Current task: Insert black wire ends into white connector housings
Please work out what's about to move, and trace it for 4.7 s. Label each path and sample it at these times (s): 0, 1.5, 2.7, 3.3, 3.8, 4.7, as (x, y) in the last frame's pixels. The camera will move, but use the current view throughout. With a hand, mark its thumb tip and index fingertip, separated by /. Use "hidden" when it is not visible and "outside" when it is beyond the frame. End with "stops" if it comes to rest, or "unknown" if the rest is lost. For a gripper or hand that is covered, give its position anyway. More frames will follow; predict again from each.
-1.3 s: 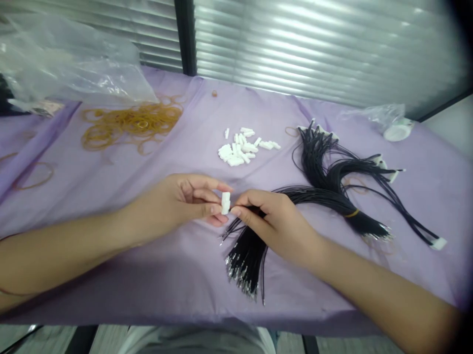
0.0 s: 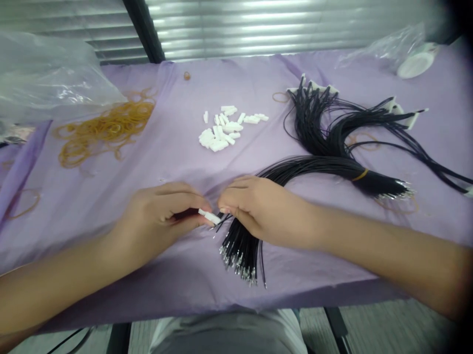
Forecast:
white connector housing: (210, 216) (210, 211) (211, 211) (206, 205) (209, 200) (182, 173)
black wire with metal tip: (233, 208) (231, 201) (232, 207) (229, 192) (230, 196) (215, 174)
left hand: (210, 218)/(212, 213) (211, 211)/(211, 209) (212, 207)/(213, 205) (203, 205)/(207, 203) (208, 202)/(212, 197) (196, 175)/(201, 165)
right hand: (235, 209)/(231, 218) (232, 202)/(232, 210) (229, 208)/(229, 216) (224, 196)/(236, 206) (218, 197)/(230, 206) (234, 211)/(234, 213)

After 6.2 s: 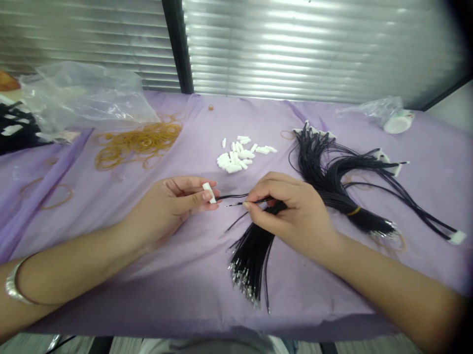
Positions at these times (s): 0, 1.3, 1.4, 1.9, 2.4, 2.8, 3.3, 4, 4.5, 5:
white connector housing: (209, 194) (221, 215) stops
black wire with metal tip: (234, 196) (237, 224) stops
black wire with metal tip: (251, 203) (250, 209) (249, 208) (251, 206) (251, 207) (248, 210) (244, 206) (235, 207) stops
left hand: (218, 196)/(218, 187) (225, 214)/(234, 210) (225, 214)/(233, 212) (226, 217)/(234, 215) (226, 214)/(234, 212) (225, 217)/(233, 215) (227, 217)/(232, 219) (229, 219)/(234, 219) (225, 214)/(234, 209) (227, 216)/(235, 213)
right hand: (252, 205)/(249, 207) (249, 210)/(245, 215) (249, 209)/(246, 212) (249, 209)/(247, 211) (250, 208)/(248, 212) (245, 212)/(244, 215) (242, 208)/(239, 208) (234, 210)/(232, 211) (244, 218)/(238, 219) (243, 213)/(242, 216)

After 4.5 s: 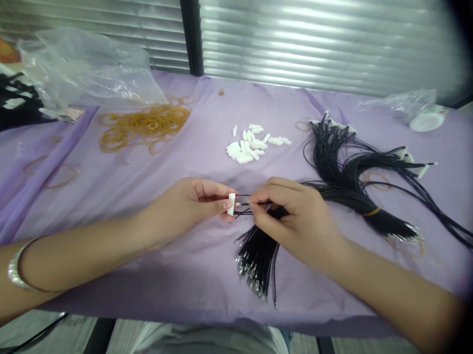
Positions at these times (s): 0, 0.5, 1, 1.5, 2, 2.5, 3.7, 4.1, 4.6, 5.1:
white connector housing: (231, 204) (233, 206) (232, 206) (233, 207) (232, 207) (231, 206) (234, 213) stops
left hand: (237, 205)/(245, 200) (238, 207)/(246, 205) (239, 208)/(247, 203) (239, 208)/(248, 202) (237, 207)/(246, 204) (237, 207)/(243, 208) (239, 209)/(240, 212) (240, 206)/(240, 208) (243, 206)/(242, 211) (240, 206)/(239, 208)
right hand: (257, 211)/(250, 212) (255, 205)/(254, 209) (254, 204)/(254, 210) (252, 206)/(253, 211) (252, 202)/(254, 206) (251, 200)/(251, 207) (248, 204)/(250, 219) (244, 202)/(244, 214) (241, 200)/(252, 205) (253, 203)/(252, 211)

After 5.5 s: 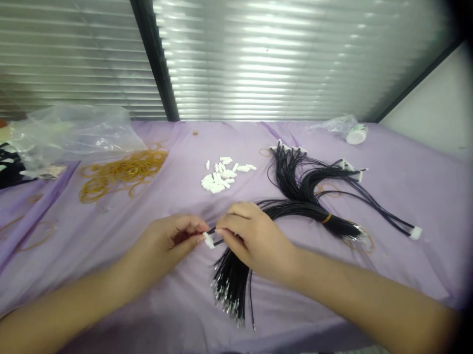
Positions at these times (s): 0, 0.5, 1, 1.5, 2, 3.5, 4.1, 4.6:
white connector housing: (209, 240) (215, 251) (217, 253) (214, 252) (186, 217) (197, 227) (200, 231) (199, 232)
black wire with metal tip: (221, 242) hidden hidden hidden (207, 220) hidden hidden hidden
black wire with metal tip: hidden hidden hidden hidden (206, 205) (215, 205) (217, 210) (217, 210)
black wire with metal tip: (224, 227) (225, 231) (223, 235) (224, 233) (207, 208) (215, 209) (217, 214) (217, 215)
black wire with metal tip: hidden hidden hidden hidden (208, 224) (230, 218) (229, 230) (225, 231)
left hand: (206, 237)/(207, 234) (205, 247)/(208, 253) (208, 247)/(206, 256) (205, 246)/(206, 256) (194, 212)/(193, 217) (204, 228)/(204, 229) (208, 235)/(209, 234) (207, 235)/(211, 236)
right hand: (222, 232)/(221, 238) (225, 250)/(217, 250) (225, 247)/(215, 253) (223, 251)/(216, 255) (218, 245)/(209, 241) (226, 226)/(219, 227) (224, 232)/(224, 233) (223, 233)/(220, 232)

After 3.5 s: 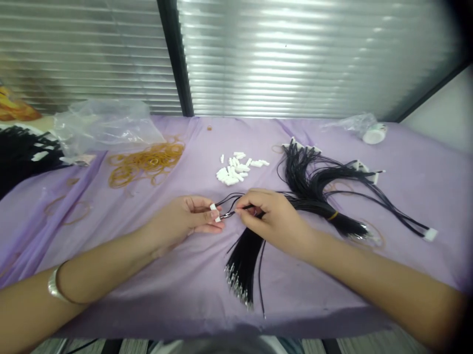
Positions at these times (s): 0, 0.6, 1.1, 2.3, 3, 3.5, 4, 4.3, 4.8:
black wire with metal tip: (233, 198) (234, 203) (233, 204) (233, 206) stops
black wire with metal tip: (246, 207) (244, 218) (241, 218) (240, 220) stops
left hand: (223, 215)/(221, 215) (225, 222)/(225, 221) stops
right hand: (242, 214)/(236, 215) (240, 220)/(239, 221) (240, 220)/(237, 219) (237, 224)/(236, 224) (235, 225)/(233, 229) (237, 226)/(233, 231) (238, 227)/(234, 232) (235, 225)/(231, 230) (232, 227)/(233, 226)

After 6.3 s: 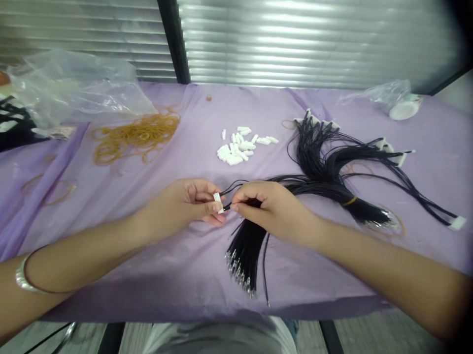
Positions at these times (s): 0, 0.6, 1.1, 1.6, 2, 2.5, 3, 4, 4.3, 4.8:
black wire with metal tip: (242, 204) (243, 207) (240, 200) (242, 203) (240, 205) (242, 206) (243, 202) (230, 207) (228, 202) (238, 214)
black wire with metal tip: hidden hidden hidden hidden hidden hidden hidden (240, 224) (239, 217) (248, 196)
left hand: (228, 208)/(226, 205) (228, 209)/(228, 207) (224, 210)/(224, 204) (223, 220)/(222, 211) (221, 214)/(221, 212) (222, 214)/(224, 210) (226, 215)/(228, 205) (224, 207)/(225, 208) (222, 203)/(224, 204) (225, 213)/(231, 218)
right hand: (239, 208)/(234, 213) (238, 208)/(238, 219) (238, 204)/(236, 209) (239, 207)/(232, 212) (239, 206)/(233, 214) (237, 206)/(228, 211) (236, 203)/(231, 206) (244, 223)/(241, 227) (242, 219)/(236, 222) (247, 199)/(242, 205)

